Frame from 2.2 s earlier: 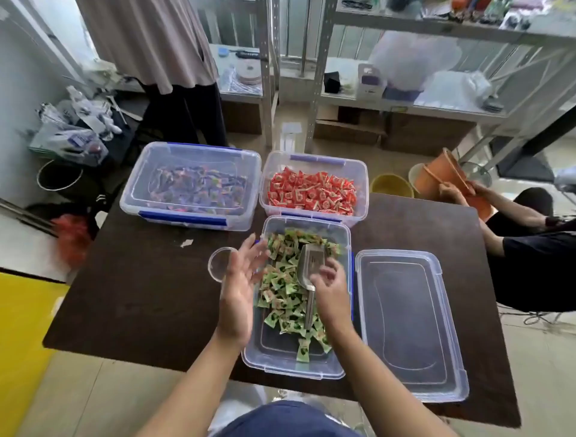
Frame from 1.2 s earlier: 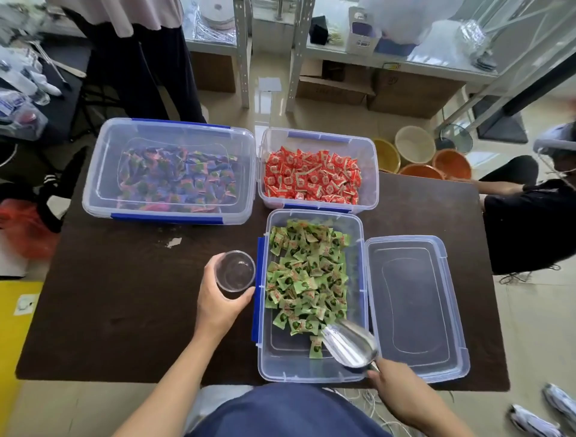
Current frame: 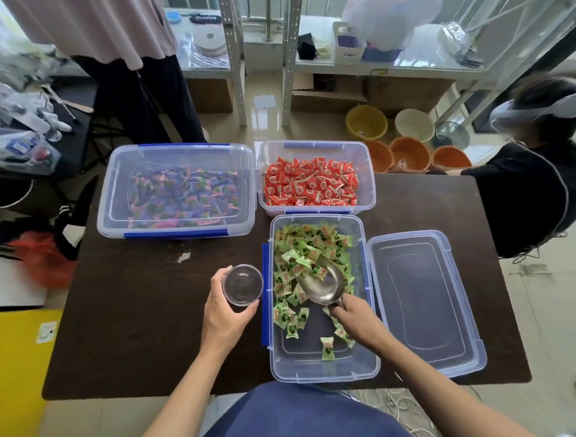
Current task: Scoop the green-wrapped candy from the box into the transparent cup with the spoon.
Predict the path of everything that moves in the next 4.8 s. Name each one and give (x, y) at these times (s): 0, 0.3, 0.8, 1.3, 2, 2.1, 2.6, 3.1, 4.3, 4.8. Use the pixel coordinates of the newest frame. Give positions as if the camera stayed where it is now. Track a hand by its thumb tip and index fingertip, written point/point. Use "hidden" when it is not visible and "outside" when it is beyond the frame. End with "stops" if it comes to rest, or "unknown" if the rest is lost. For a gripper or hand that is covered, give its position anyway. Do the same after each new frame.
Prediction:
transparent plastic cup: (242, 286) (255, 288) (267, 289) (266, 293) (263, 299) (261, 301) (257, 301) (256, 304) (261, 301) (259, 298)
metal scoop: (321, 283) (328, 292) (314, 297) (308, 297) (341, 338) (338, 336) (311, 317) (300, 304) (296, 317) (316, 315)
left hand: (257, 304)/(231, 268) (270, 304)/(247, 265) (280, 308)/(258, 264) (284, 308)/(258, 266) (278, 317)/(251, 276) (278, 318)/(251, 278) (273, 318)/(244, 283) (271, 321)/(245, 285) (272, 318)/(253, 277) (274, 316)/(249, 275)
right hand: (334, 308)/(341, 315) (352, 314)/(365, 322) (355, 305)/(336, 258) (363, 305)/(324, 249) (372, 349)/(366, 330) (370, 345)/(360, 324) (329, 343)/(323, 335) (307, 331)/(308, 336) (325, 331)/(319, 281) (344, 332)/(337, 287)

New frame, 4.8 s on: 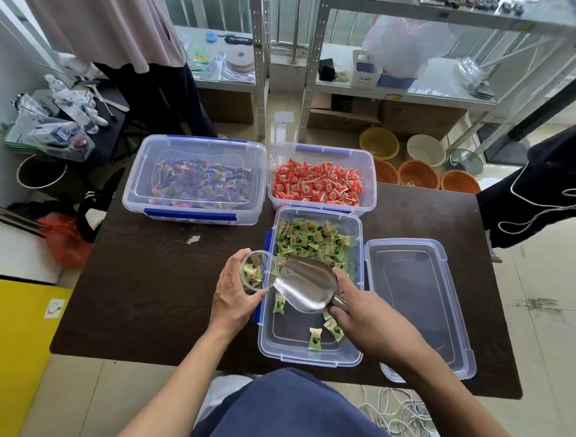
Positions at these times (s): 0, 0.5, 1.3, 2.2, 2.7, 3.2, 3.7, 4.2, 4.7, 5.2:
metal scoop: (306, 285) (308, 323) (332, 279) (320, 282) (288, 273) (295, 267) (316, 319) (306, 285) (300, 267) (312, 276)
right hand: (329, 301)/(328, 262) (306, 329)/(299, 334) (321, 298)/(320, 298) (325, 308)/(324, 301) (310, 288)/(306, 238) (324, 281)/(315, 233) (335, 338)/(330, 330) (304, 305)/(303, 314) (293, 280)/(291, 283) (313, 303)/(316, 304)

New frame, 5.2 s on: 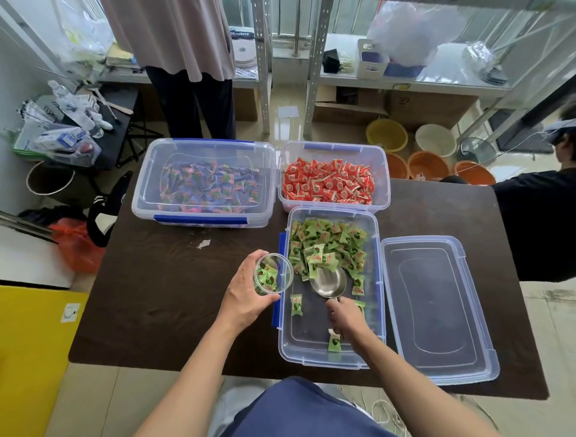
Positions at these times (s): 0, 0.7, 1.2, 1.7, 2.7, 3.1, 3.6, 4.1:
metal scoop: (327, 278) (312, 284) (301, 281) (340, 322) (310, 267) (308, 260) (321, 281) (313, 283)
right hand: (329, 306)/(332, 308) (334, 301)/(347, 314) (335, 295)/(338, 299) (368, 334)/(367, 339) (310, 290)/(313, 299) (303, 275)/(303, 283) (328, 309)/(334, 315) (337, 303)/(351, 314)

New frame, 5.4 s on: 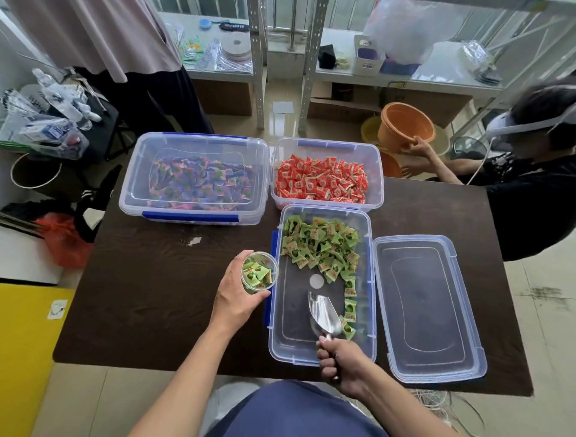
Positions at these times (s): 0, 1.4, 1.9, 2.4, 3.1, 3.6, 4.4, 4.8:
metal scoop: (324, 316) (337, 279) (294, 281) (277, 277) (330, 304) (305, 271) (302, 259) (322, 259)
right hand: (321, 342)/(320, 346) (329, 305)/(334, 311) (309, 306)/(318, 308) (306, 289)/(290, 264) (350, 321)/(346, 299) (313, 292)/(315, 271) (303, 278)/(303, 283) (327, 285)/(331, 293)

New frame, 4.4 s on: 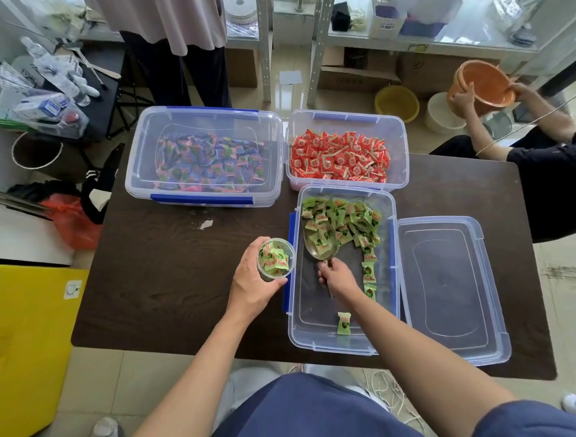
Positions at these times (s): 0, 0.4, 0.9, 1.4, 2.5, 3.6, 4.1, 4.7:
transparent plastic cup: (275, 259) (275, 257) (274, 260) (271, 264) stops
metal scoop: (320, 243) (343, 244) (328, 268) (299, 262) (362, 296) (356, 241) (364, 250) (311, 271)
left hand: (286, 281)/(268, 240) (283, 280)/(268, 237) (286, 285)/(273, 242) (284, 288)/(274, 247) (279, 290)/(263, 251) (279, 290)/(263, 251) (278, 291)/(263, 250) (283, 288)/(269, 246)
right hand: (321, 263)/(321, 268) (349, 271)/(353, 280) (356, 288)/(362, 296) (348, 265)/(341, 269) (362, 315)/(361, 320) (339, 252)/(345, 257) (352, 274)/(359, 279) (339, 289)/(351, 296)

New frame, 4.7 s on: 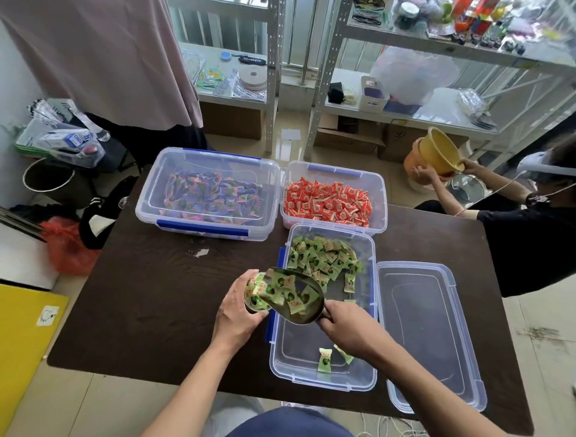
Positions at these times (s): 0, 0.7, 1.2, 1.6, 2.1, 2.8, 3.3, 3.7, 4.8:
metal scoop: (295, 296) (273, 291) (300, 283) (336, 305) (331, 317) (329, 277) (332, 280) (318, 291) (285, 307)
left hand: (268, 315)/(259, 273) (263, 314)/(249, 271) (261, 317)/(261, 282) (258, 310)/(259, 288) (266, 303)/(259, 304) (264, 286)/(262, 271) (262, 309)/(248, 264) (261, 313)/(243, 269) (244, 282)/(243, 274)
right hand: (320, 315)/(330, 322) (303, 283)/(280, 246) (334, 297)/(319, 253) (355, 326)/(353, 319) (330, 353)/(331, 352) (321, 299)/(324, 303) (330, 306)/(341, 312) (331, 319)/(349, 325) (307, 327)/(295, 305)

